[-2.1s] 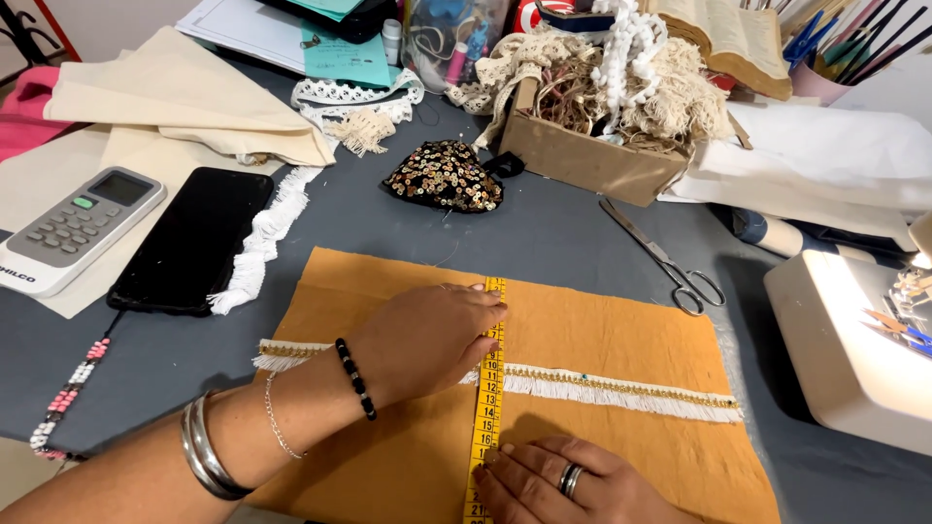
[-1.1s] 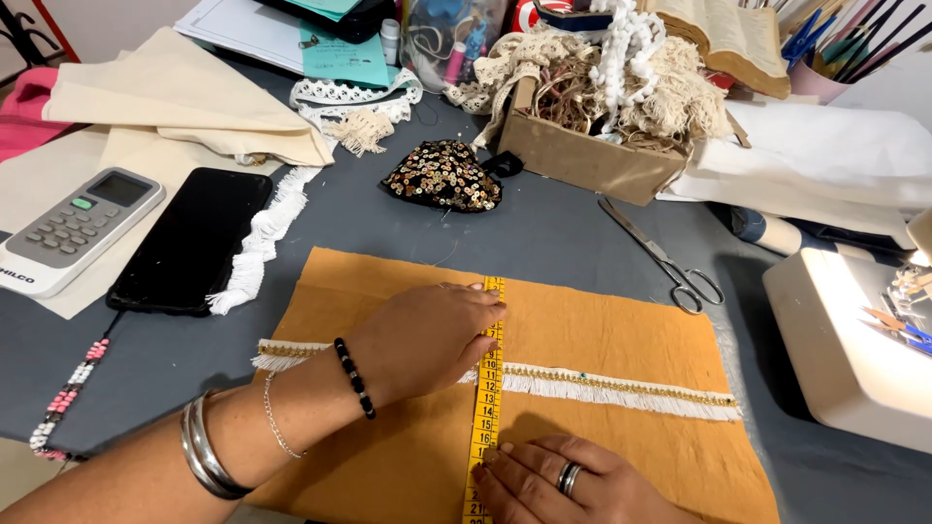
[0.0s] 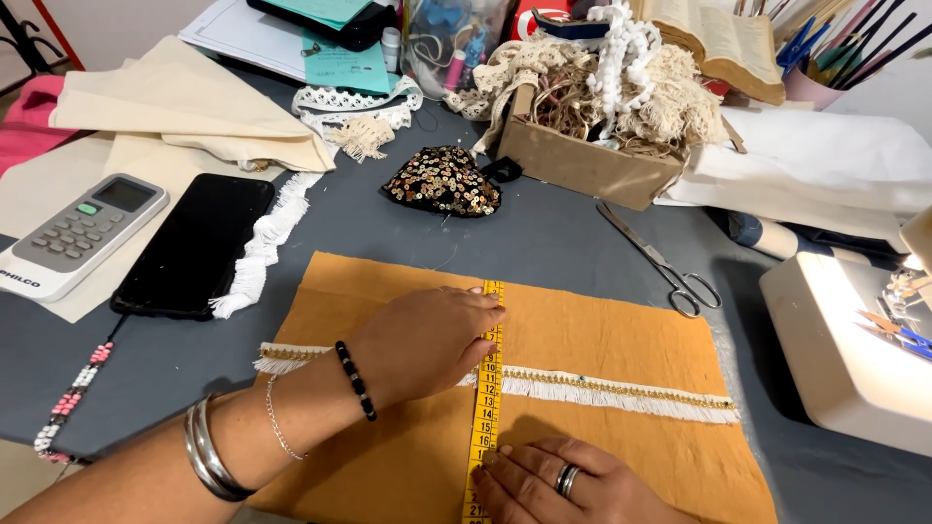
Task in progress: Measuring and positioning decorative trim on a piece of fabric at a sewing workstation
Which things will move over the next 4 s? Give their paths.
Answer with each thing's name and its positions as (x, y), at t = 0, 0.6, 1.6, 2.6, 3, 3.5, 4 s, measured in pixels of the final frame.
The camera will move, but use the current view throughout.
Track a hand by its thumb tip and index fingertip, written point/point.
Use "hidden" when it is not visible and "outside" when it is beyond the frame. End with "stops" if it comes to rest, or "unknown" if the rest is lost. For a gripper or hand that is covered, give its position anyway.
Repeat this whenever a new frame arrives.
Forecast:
yellow measuring tape: (488, 399) (488, 399) (492, 409) (495, 412) (418, 405) (333, 381) (337, 372)
left hand: (492, 344)/(497, 327) (490, 343)/(499, 324) (492, 301)/(489, 286) (515, 317)/(508, 299) (429, 272)/(426, 258) (359, 273)/(360, 268) (368, 269)/(355, 256)
right hand: (495, 481)/(481, 475) (496, 485)/(483, 478) (506, 501)/(491, 484) (514, 503)/(488, 484) (442, 515)/(414, 509) (328, 469)/(302, 468) (327, 459)/(304, 453)

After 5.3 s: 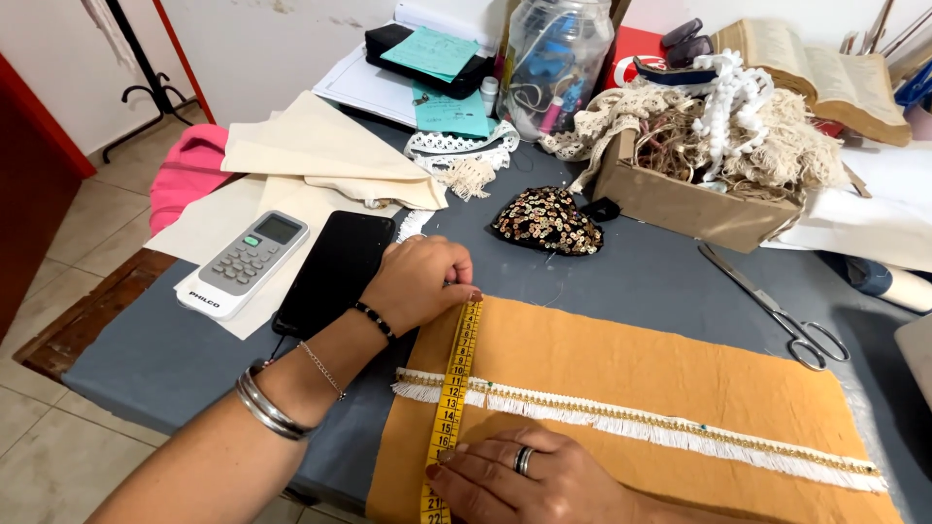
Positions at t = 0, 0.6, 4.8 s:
white and gold fringe trim: (617, 422) (617, 422) (594, 465)
left hand: (474, 293)/(459, 286) (480, 333)/(478, 323) (442, 423)/(423, 404)
right hand: (455, 492)/(431, 474) (461, 497)/(443, 480) outside/(478, 513)

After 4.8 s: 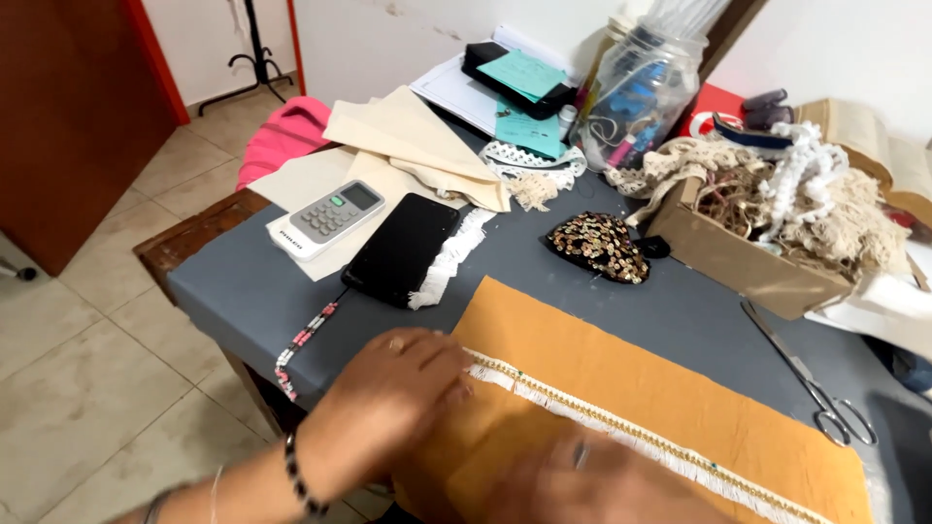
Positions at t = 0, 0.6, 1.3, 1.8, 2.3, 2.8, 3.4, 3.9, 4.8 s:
white and gold fringe trim: (619, 431) (608, 437) (613, 431) (570, 423) stops
yellow-headed sewing pin: hidden hidden hidden hidden hidden (588, 240) (559, 294) (527, 375) (581, 313)
left hand: (474, 387)/(461, 367) (459, 344)/(451, 340) (457, 329)/(454, 338) (492, 453)/(478, 348) (501, 467)/(481, 356) (504, 471)/(477, 354) (505, 473)/(478, 358) (512, 462)/(492, 360) (530, 490)/(503, 373)
right hand: (524, 490)/(493, 468) (489, 463)/(483, 362) (488, 466)/(482, 362) (491, 460)/(484, 361) (507, 452)/(490, 347) (593, 243)/(593, 238) (580, 266)/(580, 275) (541, 349)/(541, 362) (587, 318)/(587, 316)

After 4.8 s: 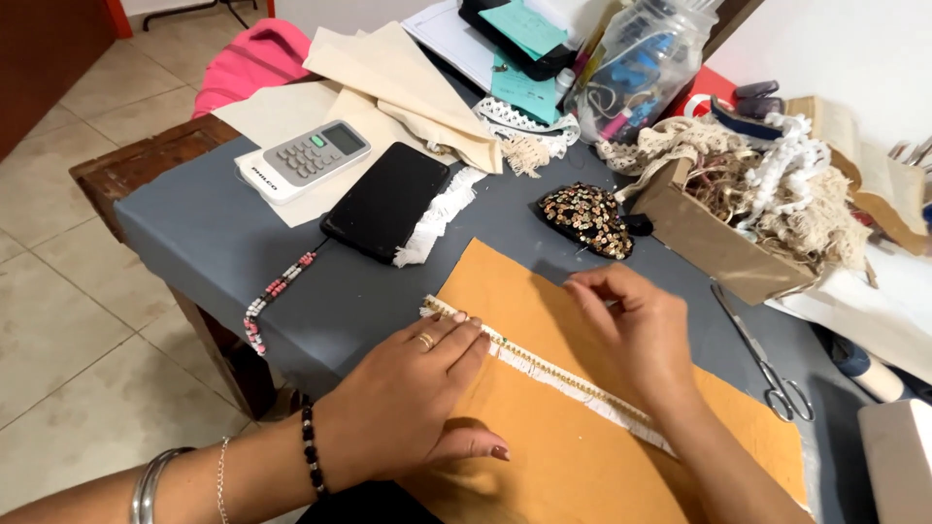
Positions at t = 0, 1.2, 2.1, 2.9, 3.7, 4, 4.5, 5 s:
yellow-headed sewing pin: (568, 284) (588, 277) stops
green-headed sewing pin: (501, 345) (507, 345) (524, 351) (503, 346) (503, 342) (502, 342) (497, 337) (494, 333)
right hand: (572, 289)/(572, 288) (525, 341)/(541, 355) (540, 344)/(535, 343) (522, 358)/(509, 351) (518, 353)/(520, 351) (514, 351)/(516, 348) (505, 343)/(515, 349) (507, 343)/(509, 345)

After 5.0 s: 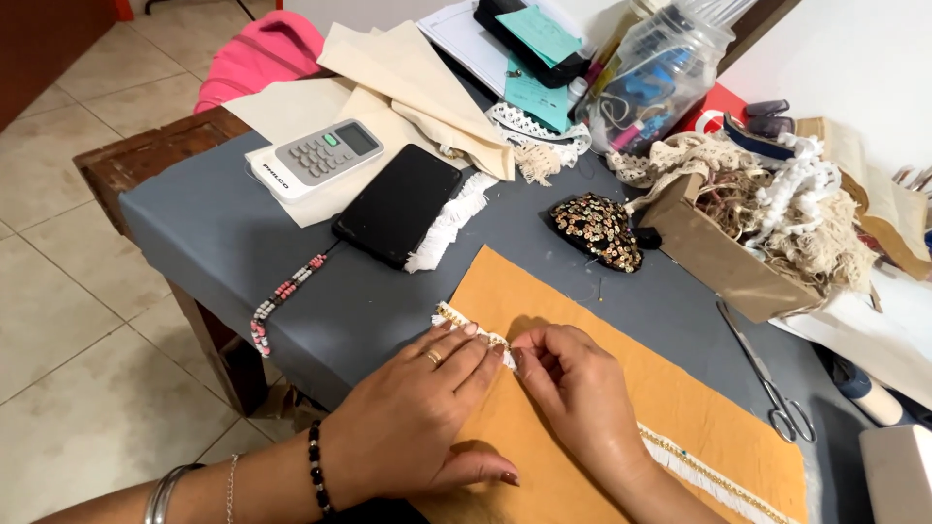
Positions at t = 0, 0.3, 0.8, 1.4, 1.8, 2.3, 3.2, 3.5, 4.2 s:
green-headed sewing pin: (508, 346) (506, 345) (518, 345) (540, 357) (554, 366) stops
left hand: (521, 481)/(501, 353) (520, 480)/(501, 353) (521, 470)/(501, 362) (522, 472)/(508, 344) (521, 455)/(518, 367) (519, 446)/(512, 354) outside/(595, 397) outside/(617, 405) outside/(679, 452)
right hand: (521, 357)/(523, 359) (516, 354)/(517, 355) (528, 350)/(520, 341) (567, 352)/(537, 329) (567, 367)/(541, 352) (536, 344)/(519, 347) (682, 454)/(663, 401) outside/(643, 418) (744, 464)/(730, 451)

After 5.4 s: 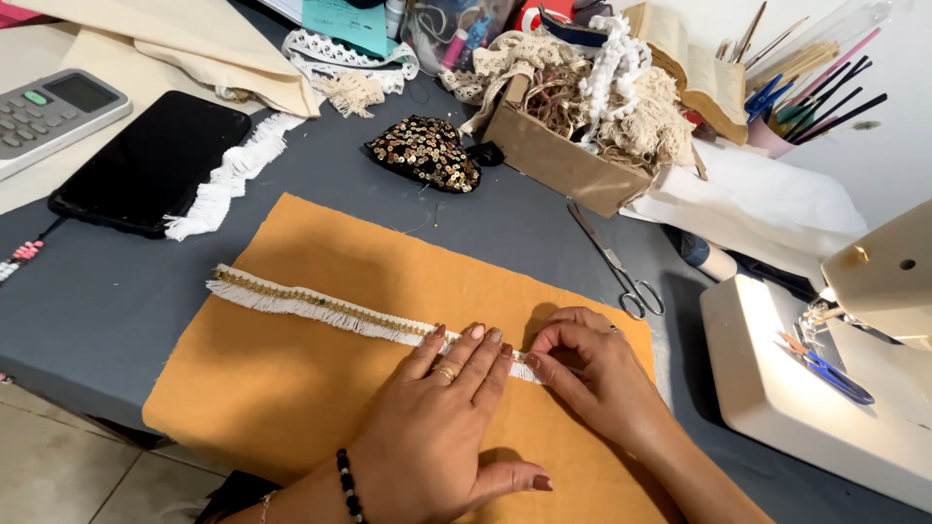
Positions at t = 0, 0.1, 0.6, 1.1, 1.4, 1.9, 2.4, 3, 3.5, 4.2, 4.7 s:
green-headed sewing pin: (527, 357) (532, 357) (548, 357) (545, 352) (541, 357) (530, 360) (522, 357) (520, 359) stops
left hand: (549, 485)/(509, 351) (548, 484)/(507, 351) (549, 481)/(504, 350) (552, 485)/(504, 349) (552, 487)/(503, 349) (550, 488)/(502, 348) (544, 478)/(504, 350) (545, 480)/(504, 349) (545, 483)/(506, 350) (547, 493)/(500, 358) (527, 484)/(496, 363)
right hand: (534, 360)/(536, 359) (541, 356)/(543, 355) (563, 365)/(555, 356) (567, 358)/(562, 351) (558, 368)/(550, 356) (546, 373)/(537, 358) (539, 374)/(533, 361) (535, 370)/(529, 361) stops

